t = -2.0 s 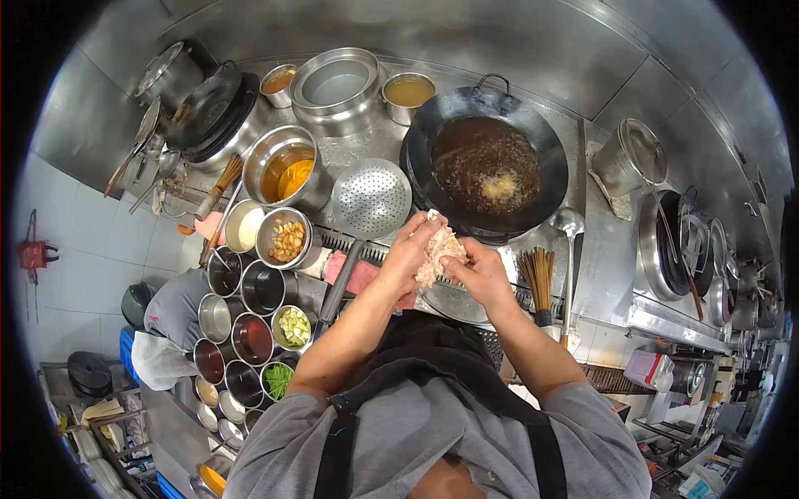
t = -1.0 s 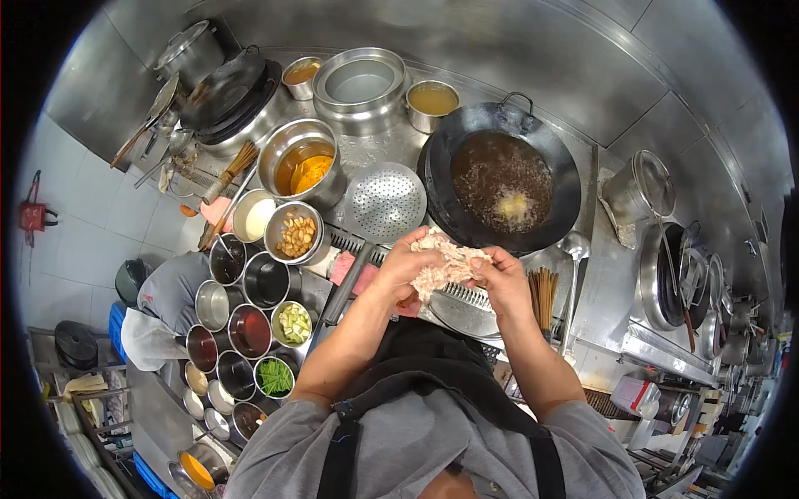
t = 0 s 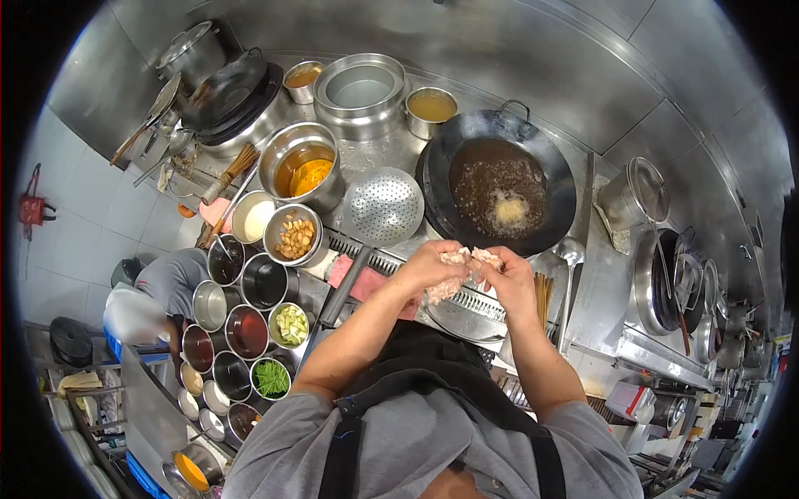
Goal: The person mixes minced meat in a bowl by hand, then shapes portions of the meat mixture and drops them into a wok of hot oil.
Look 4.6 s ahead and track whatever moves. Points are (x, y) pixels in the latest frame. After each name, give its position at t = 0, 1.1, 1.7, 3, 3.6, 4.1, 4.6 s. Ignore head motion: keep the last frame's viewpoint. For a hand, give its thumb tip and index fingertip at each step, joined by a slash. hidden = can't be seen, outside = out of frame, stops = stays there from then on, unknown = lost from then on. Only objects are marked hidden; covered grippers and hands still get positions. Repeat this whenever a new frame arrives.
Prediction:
handful of minced meat mixture: (447, 276) (422, 271) (394, 279) (446, 246) (438, 245) (429, 249) (426, 261)
small portion of minced meat: (488, 259) (516, 236) (505, 208) hidden hidden hidden hidden
small portion of minced meat: hidden hidden hidden hidden hidden (474, 276) (489, 262)
left hand: (468, 272)/(471, 260) (430, 255)/(430, 247) (398, 258)/(399, 251) (450, 248)/(452, 229) (442, 246)/(442, 227) (436, 247)/(433, 228) (430, 258)/(429, 239)
right hand: (477, 263)/(480, 258) (511, 239)/(513, 231) (519, 215)/(526, 197) (464, 255)/(465, 241) (462, 252)/(460, 240) (472, 266)/(470, 262) (483, 257)/(487, 249)

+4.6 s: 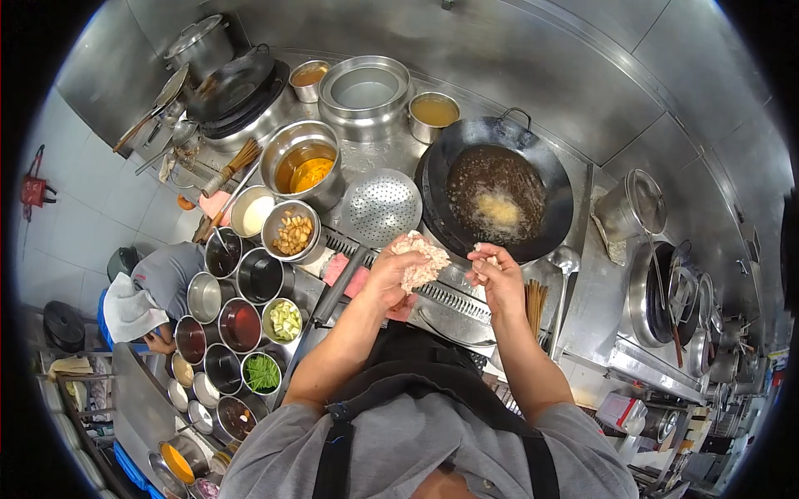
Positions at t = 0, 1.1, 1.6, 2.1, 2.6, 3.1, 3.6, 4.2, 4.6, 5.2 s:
handful of minced meat mixture: (422, 261) (417, 265) (442, 267) (441, 265) (436, 261) (419, 251) (411, 261) (439, 271) stops
small portion of minced meat: hidden hidden hidden hidden (476, 274) (488, 269) (505, 240) hidden hidden hidden
left hand: (426, 257)/(426, 239) (411, 250)/(422, 241) (444, 265)/(449, 247) (444, 261)/(445, 249) (443, 257)/(443, 246) (426, 241)/(426, 231) (407, 245)/(413, 238) (447, 262)/(445, 254) (441, 257)/(440, 253) (454, 263)/(456, 250)
right hand: (478, 259)/(482, 252) (487, 264)/(483, 249) (453, 273)/(456, 257) (461, 261)/(459, 256) (477, 263)/(475, 261) (484, 256)/(486, 257) (529, 234)/(530, 223) (449, 275)/(452, 258) (459, 269)/(458, 266) (470, 270)/(469, 264)

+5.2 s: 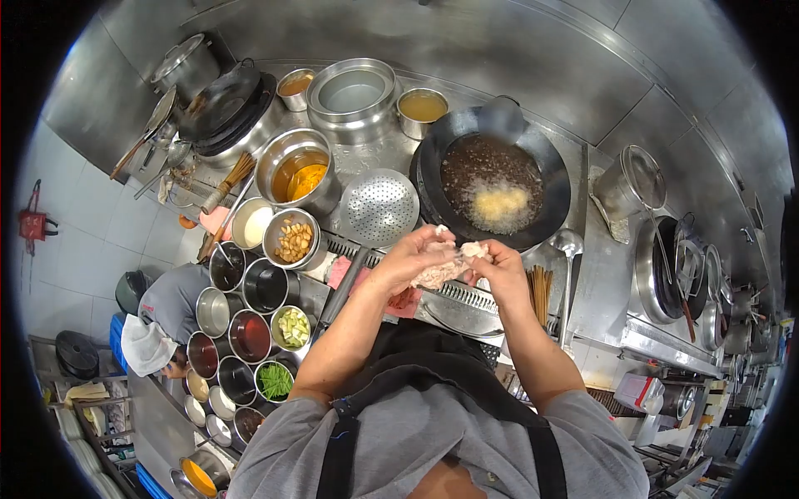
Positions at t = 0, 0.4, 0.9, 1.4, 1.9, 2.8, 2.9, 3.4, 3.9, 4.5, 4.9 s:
handful of minced meat mixture: (441, 266) (443, 263) (412, 259) (401, 262) (449, 225) (451, 257) (449, 260) (437, 251) (418, 259) (426, 277) (473, 294)
small portion of minced meat: (473, 251) (490, 258) (498, 227) (460, 194) hidden hidden hidden hidden hidden hidden hidden
small portion of minced meat: hidden hidden hidden hidden hidden hidden hidden (515, 259) (537, 214) (539, 184) hidden
left hand: (451, 255)/(452, 242) (456, 258)/(456, 246) (416, 247)/(416, 239) (399, 243)/(402, 238) (437, 235)/(424, 191) (455, 255)/(454, 246) (453, 257)/(452, 248) (448, 243)/(445, 234) (427, 254)/(424, 244) (437, 270)/(434, 260) (479, 288)/(479, 281)
right hand: (467, 260)/(466, 255) (493, 247)/(491, 246) (488, 228)/(495, 226) (480, 227)/(481, 208) (457, 253)/(461, 224) (460, 248)/(456, 241) (462, 255)/(459, 251) (513, 243)/(521, 247) (535, 217)/(538, 213) (574, 289)/(574, 283) (505, 370)/(508, 371)

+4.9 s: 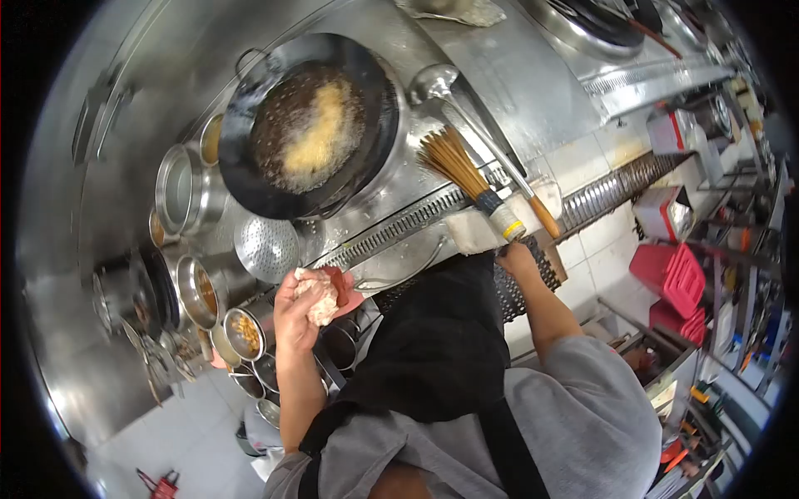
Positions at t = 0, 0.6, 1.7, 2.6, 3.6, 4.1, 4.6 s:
handful of minced meat mixture: (318, 297) (361, 273) (261, 250) (258, 287) (258, 304) (261, 287) (254, 283)
left hand: (318, 286)/(314, 278) (367, 264)/(361, 256) (237, 276)/(223, 244) (252, 291)/(243, 281) (258, 301)/(251, 292) (255, 293)/(237, 273) (256, 295)/(248, 276)
right hand: (497, 257)/(503, 253) (466, 222)/(475, 221) (292, 262)/(279, 226) (273, 290)/(263, 270) (324, 152)/(321, 137) (277, 308)/(266, 275) (272, 290)/(258, 270)

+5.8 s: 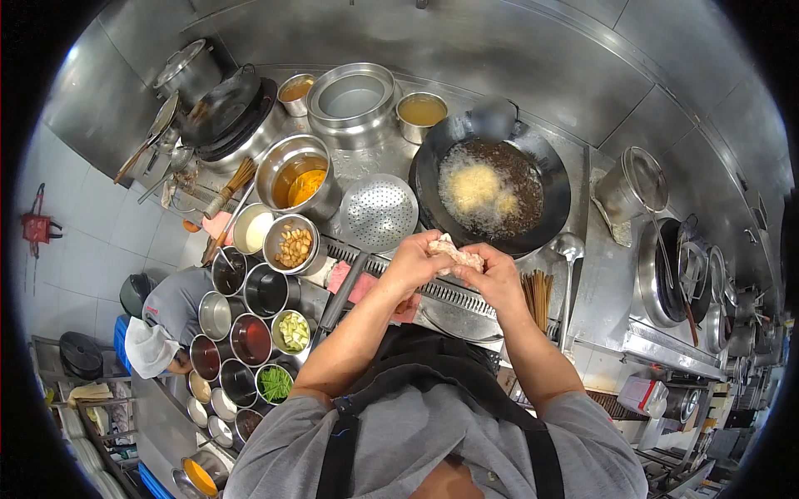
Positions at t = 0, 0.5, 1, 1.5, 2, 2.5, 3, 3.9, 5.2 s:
handful of minced meat mixture: (452, 254) (426, 239) (429, 248) (455, 251) (447, 256) (423, 242) (427, 270) (486, 279) (546, 214)
small portion of minced meat: hidden (488, 263) (501, 230) hidden hidden hidden hidden hidden hidden
small portion of minced meat: hidden hidden hidden hidden hidden (476, 263) (496, 233) hidden hidden
left hand: (451, 261)/(453, 251) (438, 246)/(437, 235) (432, 253)/(435, 240) (453, 252)/(455, 241) (450, 255)/(449, 250) (428, 239)/(429, 236) (428, 256)/(431, 262) (479, 283)/(482, 270) (469, 371)/(466, 358)
right hand: (459, 269)/(462, 251) (482, 252)/(484, 244) (516, 228)/(518, 213) (461, 269)/(466, 243) (454, 270)/(458, 251) (476, 256)/(476, 254) (495, 235)/(500, 234) (507, 258)/(479, 267) (563, 199)/(561, 187)

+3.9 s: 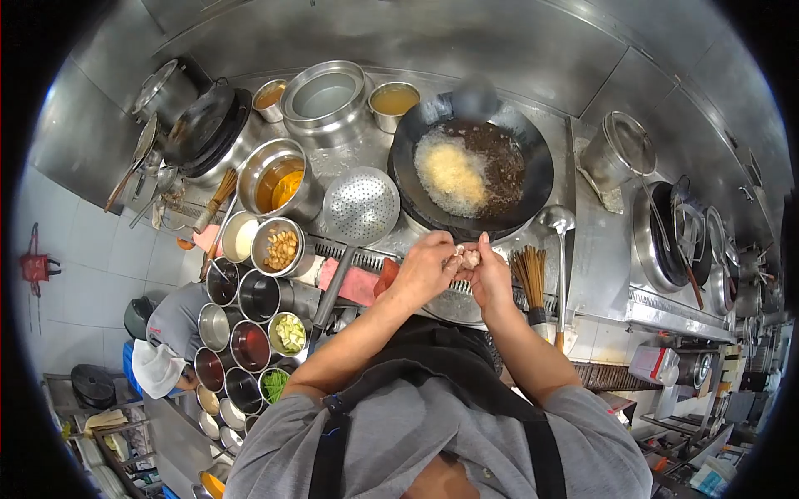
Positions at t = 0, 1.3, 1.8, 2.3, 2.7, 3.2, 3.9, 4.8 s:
handful of minced meat mixture: (467, 258) (528, 187) hidden hidden hidden hidden hidden hidden
left hand: (459, 262)/(461, 249) (461, 354)/(455, 341) (401, 472)/(388, 466) outside outside outside outside outside
right hand: (487, 234)/(460, 247) (544, 170)/(541, 158) (421, 424)/(407, 414) outside outside outside outside outside

